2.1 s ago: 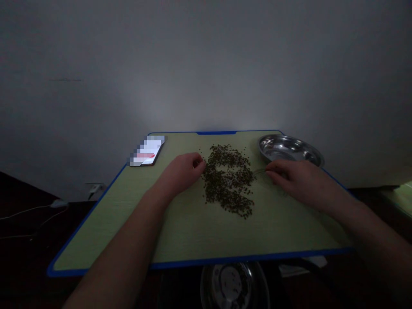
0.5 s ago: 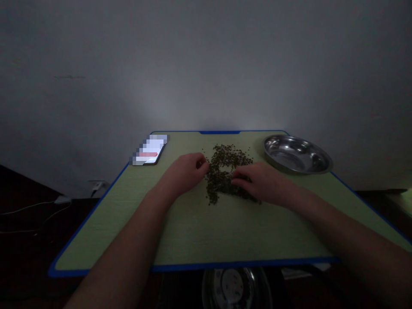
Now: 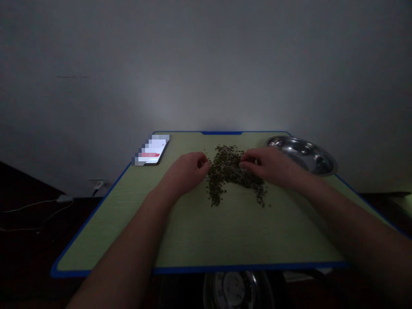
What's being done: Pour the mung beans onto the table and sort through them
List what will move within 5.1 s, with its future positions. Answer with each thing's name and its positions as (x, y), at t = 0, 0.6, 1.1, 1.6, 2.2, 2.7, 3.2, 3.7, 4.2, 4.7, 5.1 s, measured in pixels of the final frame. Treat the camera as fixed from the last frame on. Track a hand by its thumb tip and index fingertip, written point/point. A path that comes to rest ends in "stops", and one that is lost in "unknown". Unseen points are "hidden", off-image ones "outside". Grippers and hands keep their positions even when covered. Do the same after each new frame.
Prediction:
clear plastic protractor: (243, 174) (240, 183) (255, 190) (277, 211) (262, 213) (250, 219) (242, 212) (245, 230) (248, 241) (247, 249) (247, 250)
right hand: (241, 164)/(240, 166) (239, 177)/(240, 179) (257, 183)/(256, 187) (269, 200)/(268, 205) (256, 203)/(257, 209) (244, 208)/(246, 213) (237, 205)/(237, 209) (237, 219)/(237, 223) (238, 231)/(240, 234) (238, 236)/(239, 239) (236, 238)/(235, 240)

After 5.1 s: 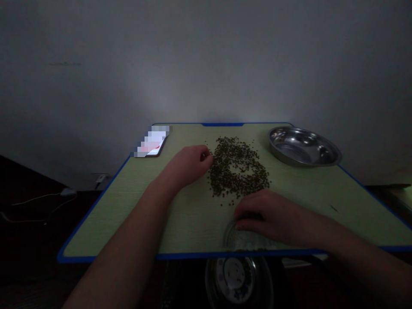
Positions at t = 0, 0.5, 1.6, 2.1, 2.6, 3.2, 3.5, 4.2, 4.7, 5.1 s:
clear plastic protractor: (248, 238) (249, 238) (267, 210) (285, 182) (268, 184) (250, 198) (251, 190) (253, 189) (254, 189) (255, 192)
right hand: (237, 226)/(237, 228) (238, 225)/(238, 231) (262, 199)/(262, 204) (280, 172)/(280, 178) (262, 173)/(262, 180) (247, 192)/(247, 197) (247, 183)/(245, 187) (250, 182)/(247, 186) (252, 184)/(250, 188) (252, 186)/(251, 190)

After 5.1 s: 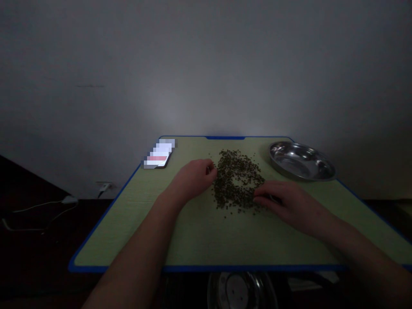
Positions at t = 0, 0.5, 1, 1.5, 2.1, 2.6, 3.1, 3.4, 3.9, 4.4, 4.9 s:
clear plastic protractor: (258, 204) (255, 204) (255, 201) (265, 207) (264, 210) (257, 206) (240, 208) (237, 213) (244, 230) (248, 243) (249, 251)
right hand: (255, 199)/(254, 203) (251, 199)/(251, 203) (250, 196)/(249, 199) (262, 200)/(260, 203) (261, 202)/(258, 206) (253, 198)/(253, 202) (237, 200)/(238, 202) (231, 204)/(232, 206) (235, 220)/(235, 222) (238, 232)/(239, 235) (239, 238)/(240, 241)

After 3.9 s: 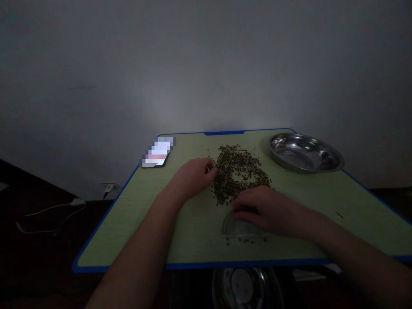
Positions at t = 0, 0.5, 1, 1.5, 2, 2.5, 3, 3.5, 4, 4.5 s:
clear plastic protractor: (244, 226) (249, 239) (250, 247) (252, 247) (243, 239) (241, 246) (255, 243) (295, 188) (261, 193) (245, 176)
pile of mung beans: (238, 173) (238, 173) (238, 173) (238, 173) (238, 173) (238, 173) (238, 173) (238, 173) (236, 173) (229, 168)
left hand: (215, 170)/(213, 175) (217, 170)/(213, 176) (217, 170)/(214, 176) (217, 170)/(214, 175) (217, 170)/(214, 175) (217, 171)/(214, 175) (216, 171)/(214, 175) (214, 168)/(213, 174) (214, 169)/(212, 175) (206, 163)/(205, 168)
right hand: (235, 217)/(235, 219) (239, 228)/(239, 231) (239, 235)/(241, 237) (241, 234)/(243, 241) (235, 229)/(237, 233) (230, 234)/(229, 237) (246, 228)/(250, 234) (297, 183)/(293, 186) (259, 186)/(258, 191) (243, 169)/(242, 173)

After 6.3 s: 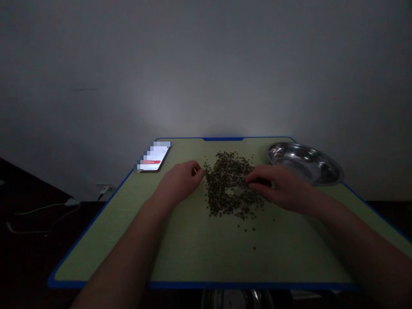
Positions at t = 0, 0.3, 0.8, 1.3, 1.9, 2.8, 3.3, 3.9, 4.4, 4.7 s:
clear plastic protractor: (248, 191) (269, 196) (294, 234) (299, 215) (281, 220) (265, 221) (267, 222) (252, 234) (248, 246) (246, 252)
left hand: (201, 171)/(199, 177) (202, 172)/(200, 177) (204, 171)/(202, 177) (205, 172)/(203, 177) (206, 173)/(204, 178) (206, 175)/(204, 180) stops
right hand: (251, 185)/(247, 188) (270, 188)/(267, 192) (288, 222)/(284, 228) (301, 205)/(294, 206) (276, 204)/(273, 208) (263, 207)/(258, 210) (263, 208)/(259, 212) (248, 218)/(246, 223) (242, 230)/(242, 238) (239, 235)/(240, 243)

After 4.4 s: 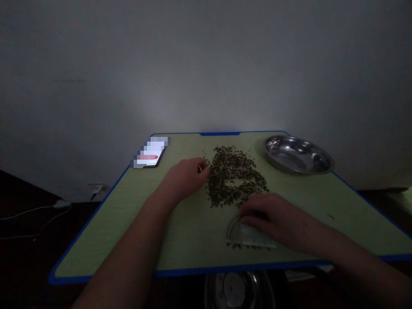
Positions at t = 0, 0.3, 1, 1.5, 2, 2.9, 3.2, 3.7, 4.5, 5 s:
clear plastic protractor: (249, 233) (248, 238) (249, 249) (249, 250) (249, 253) (280, 184) (255, 177) (245, 173) (245, 194) (250, 201)
right hand: (242, 219)/(243, 226) (240, 223)/(241, 230) (240, 233)/(238, 237) (239, 235)/(239, 241) (244, 242)/(247, 249) (280, 178)/(279, 182) (259, 173)/(255, 174) (247, 168)/(242, 169) (251, 187)/(246, 190) (249, 197)/(249, 200)

